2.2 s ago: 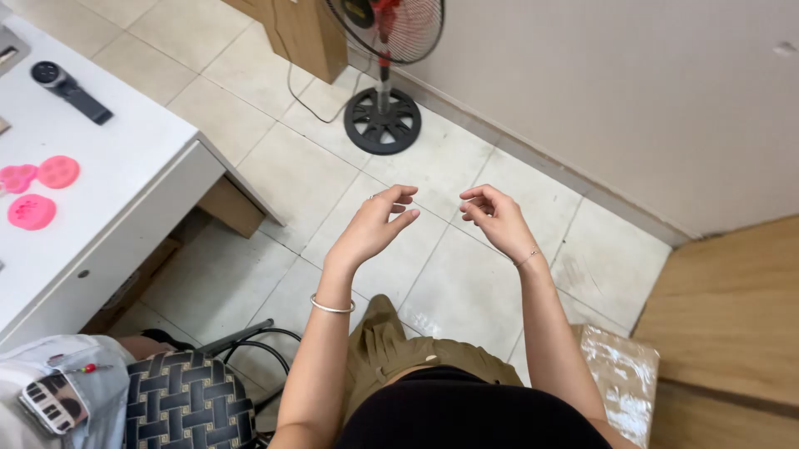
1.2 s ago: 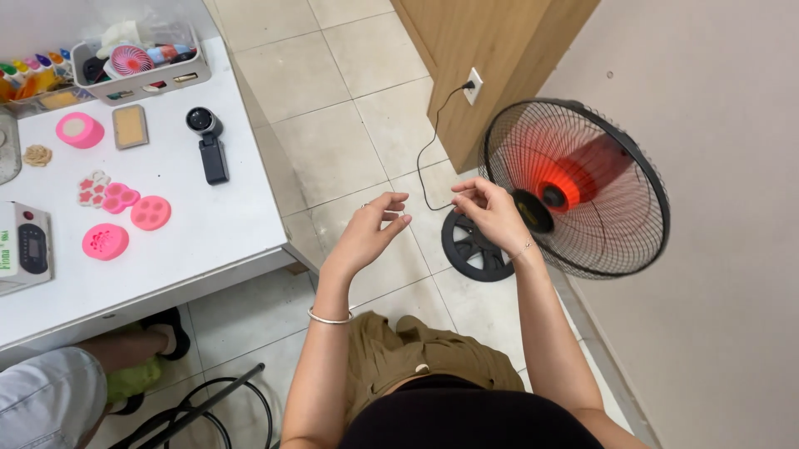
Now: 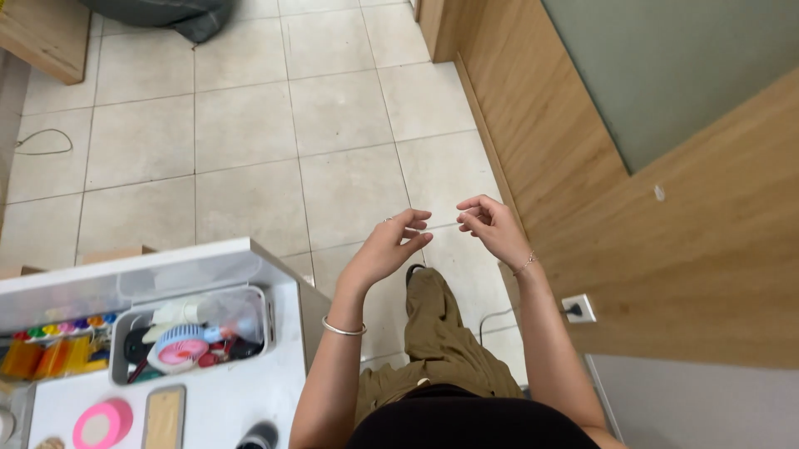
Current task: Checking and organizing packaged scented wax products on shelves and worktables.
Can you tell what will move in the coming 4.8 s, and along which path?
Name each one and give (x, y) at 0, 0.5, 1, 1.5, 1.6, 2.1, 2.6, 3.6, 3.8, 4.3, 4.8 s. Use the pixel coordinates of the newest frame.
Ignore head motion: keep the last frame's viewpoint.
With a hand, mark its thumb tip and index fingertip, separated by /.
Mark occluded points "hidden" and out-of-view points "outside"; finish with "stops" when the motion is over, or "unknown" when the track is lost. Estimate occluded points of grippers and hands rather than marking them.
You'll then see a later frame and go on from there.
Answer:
left hand: (431, 235)/(428, 216) (407, 53)/(403, 50) outside outside outside outside outside outside outside outside outside
right hand: (463, 214)/(459, 209) (434, 47)/(430, 48) outside outside outside outside outside outside outside outside outside

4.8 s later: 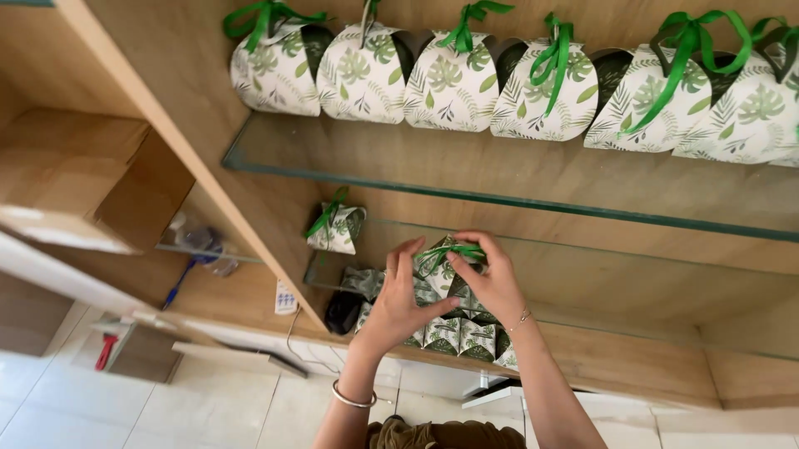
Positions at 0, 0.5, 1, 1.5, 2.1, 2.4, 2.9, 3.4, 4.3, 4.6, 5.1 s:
small green gift box with ribbon: (439, 266) (445, 259) (551, 314) outside outside outside outside outside outside outside hidden
left hand: (457, 303)/(418, 237) (454, 282)/(423, 239) (533, 302)/(529, 279) outside outside outside outside outside unknown
right hand: (451, 259)/(456, 240) (469, 252)/(468, 237) (593, 316)/(576, 297) outside outside outside outside unknown

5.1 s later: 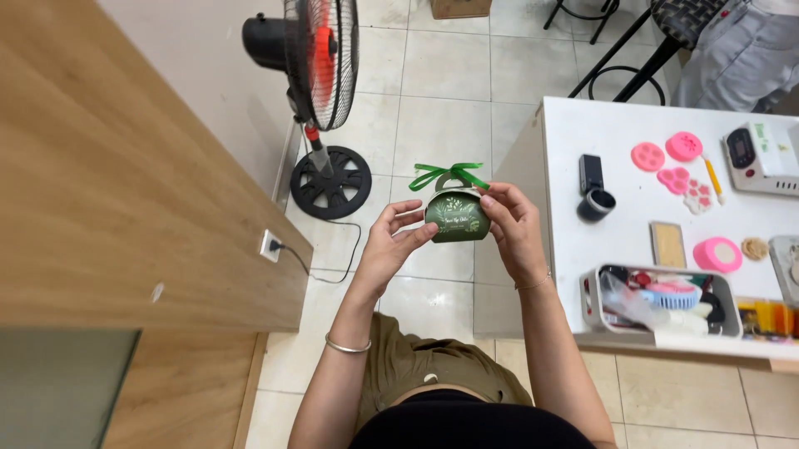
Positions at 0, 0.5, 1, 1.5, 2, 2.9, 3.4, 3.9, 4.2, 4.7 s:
small green gift box with ribbon: (457, 213) (479, 56) outside outside outside outside outside outside outside outside
left hand: (432, 229)/(419, 203) (459, 63)/(449, 55) outside outside outside outside outside outside outside outside
right hand: (487, 199)/(481, 188) (504, 44)/(500, 40) outside outside outside outside outside outside outside outside

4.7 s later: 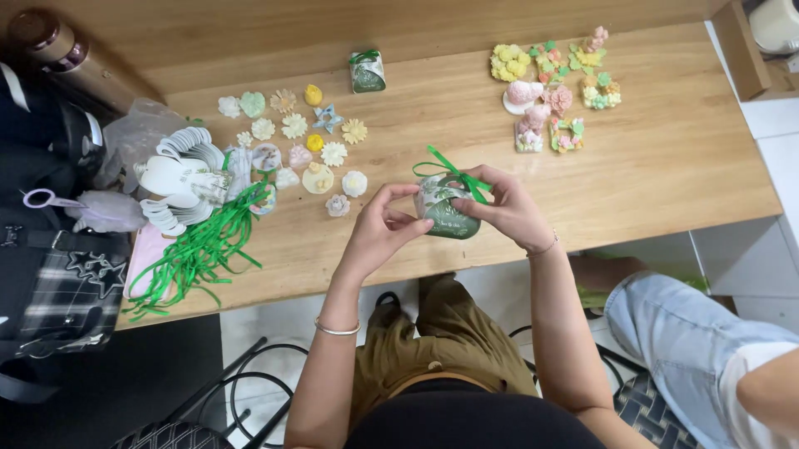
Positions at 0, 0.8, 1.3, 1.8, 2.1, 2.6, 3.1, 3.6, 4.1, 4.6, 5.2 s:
small green gift box with ribbon: (448, 206) (412, 76) (392, 75) (381, 70) (381, 69) (381, 69) (381, 69) hidden hidden hidden hidden
left hand: (430, 224)/(417, 191) (381, 213)/(372, 205) (360, 226)/(353, 220) (363, 213)/(356, 207) (369, 201)/(362, 194) (351, 250)/(340, 240) (303, 447)/(286, 440) outside outside outside outside
right hand: (457, 206)/(451, 186) (416, 83)/(422, 63) (392, 81)/(392, 57) (388, 81)/(395, 44) (421, 143)/(420, 127) (377, 177)/(369, 174) (303, 354)/(298, 358) outside outside outside outside

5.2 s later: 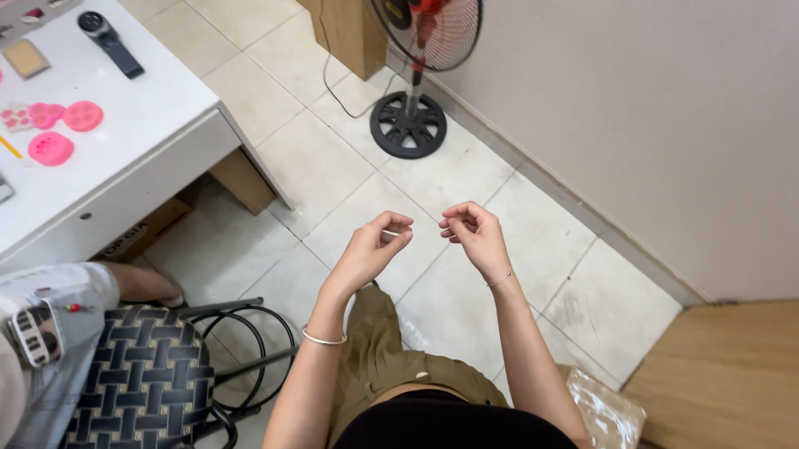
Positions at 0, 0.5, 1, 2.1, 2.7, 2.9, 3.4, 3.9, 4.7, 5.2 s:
left hand: (410, 235)/(409, 224) (333, 86)/(332, 83) outside outside outside outside outside outside outside outside
right hand: (452, 219)/(445, 216) (363, 78)/(359, 78) outside outside outside outside outside outside outside outside

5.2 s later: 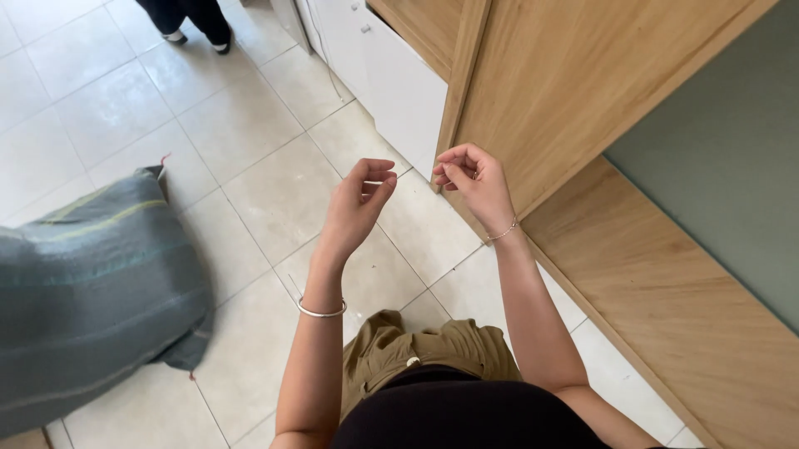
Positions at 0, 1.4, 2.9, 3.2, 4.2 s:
leaf-print gift box with green ribbon: hidden outside outside outside (607, 447)
left hand: (392, 177)/(390, 166) outside outside outside (585, 399)/outside
right hand: (447, 163)/(441, 162) outside outside outside outside

